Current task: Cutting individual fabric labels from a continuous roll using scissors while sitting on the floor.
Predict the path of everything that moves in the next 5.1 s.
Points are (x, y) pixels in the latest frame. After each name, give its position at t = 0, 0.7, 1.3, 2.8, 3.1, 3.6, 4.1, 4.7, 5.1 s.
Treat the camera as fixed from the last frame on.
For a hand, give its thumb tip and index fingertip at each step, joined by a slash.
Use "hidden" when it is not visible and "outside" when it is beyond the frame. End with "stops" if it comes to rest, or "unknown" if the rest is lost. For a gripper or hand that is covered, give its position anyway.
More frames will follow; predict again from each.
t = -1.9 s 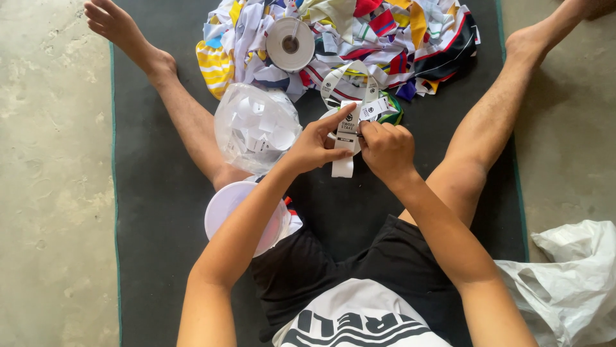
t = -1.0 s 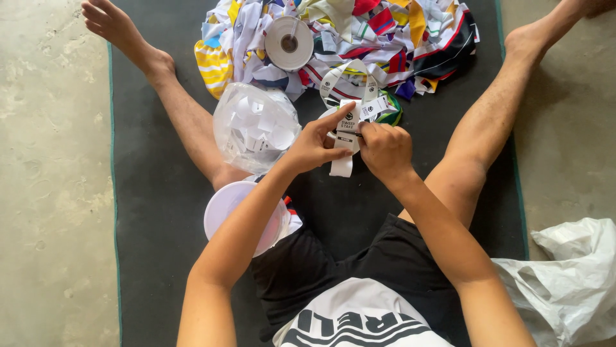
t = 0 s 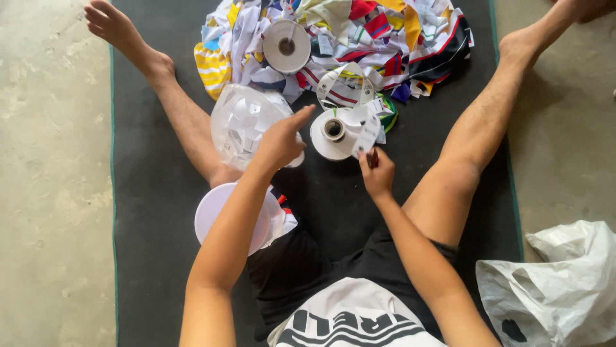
small black scissors: (372, 158) (370, 158) (376, 158) (338, 195) (348, 199) (377, 185) (377, 184) (377, 184) (386, 167)
white printed label strip: (367, 135) (366, 136) (361, 134) (315, 128) (322, 142) (332, 147) (303, 125) (320, 145) (307, 132)
cardboard label roll core: (333, 128) (333, 128) (333, 128) (333, 128) (333, 128) (333, 128) (333, 128) (321, 125) (323, 126)
left hand: (298, 148)/(315, 103) (279, 112)/(276, 84) (360, 184)/(368, 147) (271, 94)/(290, 74) (271, 95)/(279, 70) (253, 91)/(274, 68) (222, 103)/(215, 72) (320, 157)/(302, 124) (308, 154)/(275, 115)
right hand: (361, 152)/(365, 161) (358, 151)/(362, 159) (357, 162)/(358, 163) (340, 204)/(347, 203) (361, 205)/(357, 204) (394, 196)/(391, 195) (390, 196)/(390, 191) (387, 192)/(392, 189) (394, 173)/(397, 177)

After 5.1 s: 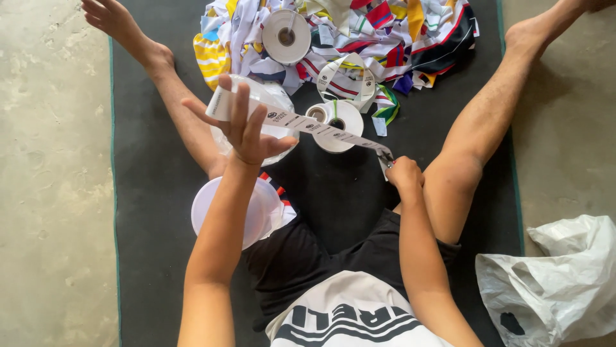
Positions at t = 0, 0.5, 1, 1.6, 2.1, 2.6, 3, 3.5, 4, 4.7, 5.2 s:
small black scissors: (386, 159) (372, 161) (314, 161) (314, 149) (333, 137) (362, 133) (363, 137) (365, 141) (364, 116) (362, 104) (382, 90)
white printed label strip: (303, 123) (313, 128) (328, 92) (329, 109) (324, 130) (339, 130) (333, 131) (329, 128) (333, 125) (318, 103) (309, 84)
left hand: (303, 145)/(267, 104) (306, 100)/(276, 56) (358, 146)/(362, 96) (330, 115)/(327, 79) (314, 102)/(306, 82) (331, 119)/(346, 98) (333, 128)/(345, 100) (334, 135)/(338, 95) (336, 133)/(337, 91) (322, 112)/(317, 69) (310, 85)/(298, 42)
right hand: (393, 165)/(396, 169) (373, 175)/(374, 178) (309, 161)/(312, 150) (331, 146)/(329, 147) (323, 138)/(327, 125) (335, 137)/(342, 146) (334, 144)/(336, 145) (347, 143)/(351, 141) (356, 110)/(372, 106) (359, 102)/(368, 97) (371, 83)/(384, 85)

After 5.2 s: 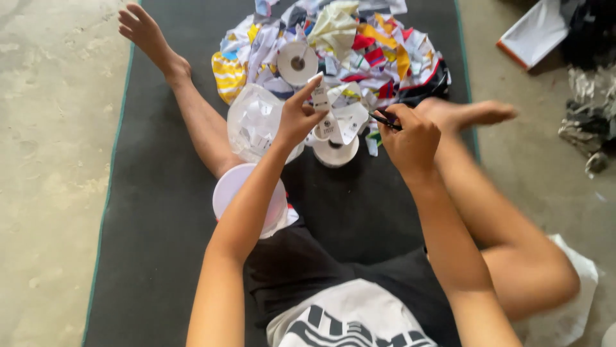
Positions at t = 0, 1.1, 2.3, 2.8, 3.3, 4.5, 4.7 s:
small black scissors: (385, 120) (375, 136) (370, 149) (377, 136) (368, 138) (371, 128) (367, 135)
white printed label strip: (322, 112) (348, 143) (348, 152) (338, 131) (341, 129) (331, 119) (330, 119)
left hand: (323, 113)/(318, 78) (350, 153)/(352, 114) (348, 156)/(355, 128) (341, 140)/(339, 113) (343, 147)/(341, 110) (338, 131)/(327, 101) (336, 131)/(327, 102)
right hand: (377, 113)/(387, 116) (367, 134)/(375, 132) (350, 150)/(350, 149) (368, 136)/(374, 131) (366, 138)/(376, 130) (365, 134)/(374, 123) (365, 139)/(366, 132)

